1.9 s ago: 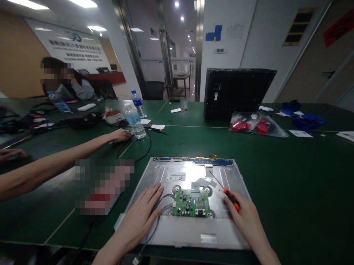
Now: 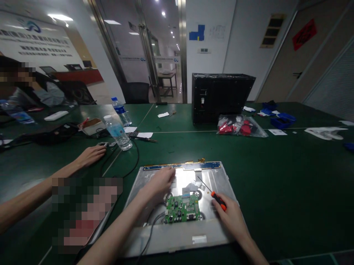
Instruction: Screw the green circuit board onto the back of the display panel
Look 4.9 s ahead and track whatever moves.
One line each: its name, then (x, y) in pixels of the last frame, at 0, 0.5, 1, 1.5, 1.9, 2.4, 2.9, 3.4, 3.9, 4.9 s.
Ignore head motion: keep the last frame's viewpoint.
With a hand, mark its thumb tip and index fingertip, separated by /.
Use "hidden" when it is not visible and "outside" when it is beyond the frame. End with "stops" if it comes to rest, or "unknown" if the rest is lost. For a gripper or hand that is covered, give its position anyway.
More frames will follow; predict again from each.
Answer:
orange and black screwdriver: (213, 194) (217, 180) (210, 165) (208, 167) (209, 166) (209, 166) (209, 166) (206, 162) (213, 168) (201, 176)
left hand: (170, 178)/(172, 181) (188, 189)/(190, 192) (190, 191)/(194, 194) (193, 195)/(196, 198) (195, 195)/(198, 199) (194, 194)/(195, 199) stops
right hand: (215, 201)/(210, 198) (217, 183)/(213, 182) (208, 167)/(206, 167) (207, 170)/(205, 169) (208, 169)/(206, 169) (208, 169)/(206, 169) (208, 170)/(206, 168) (212, 169)/(210, 163) (215, 166)/(217, 161) (202, 182)/(198, 179)

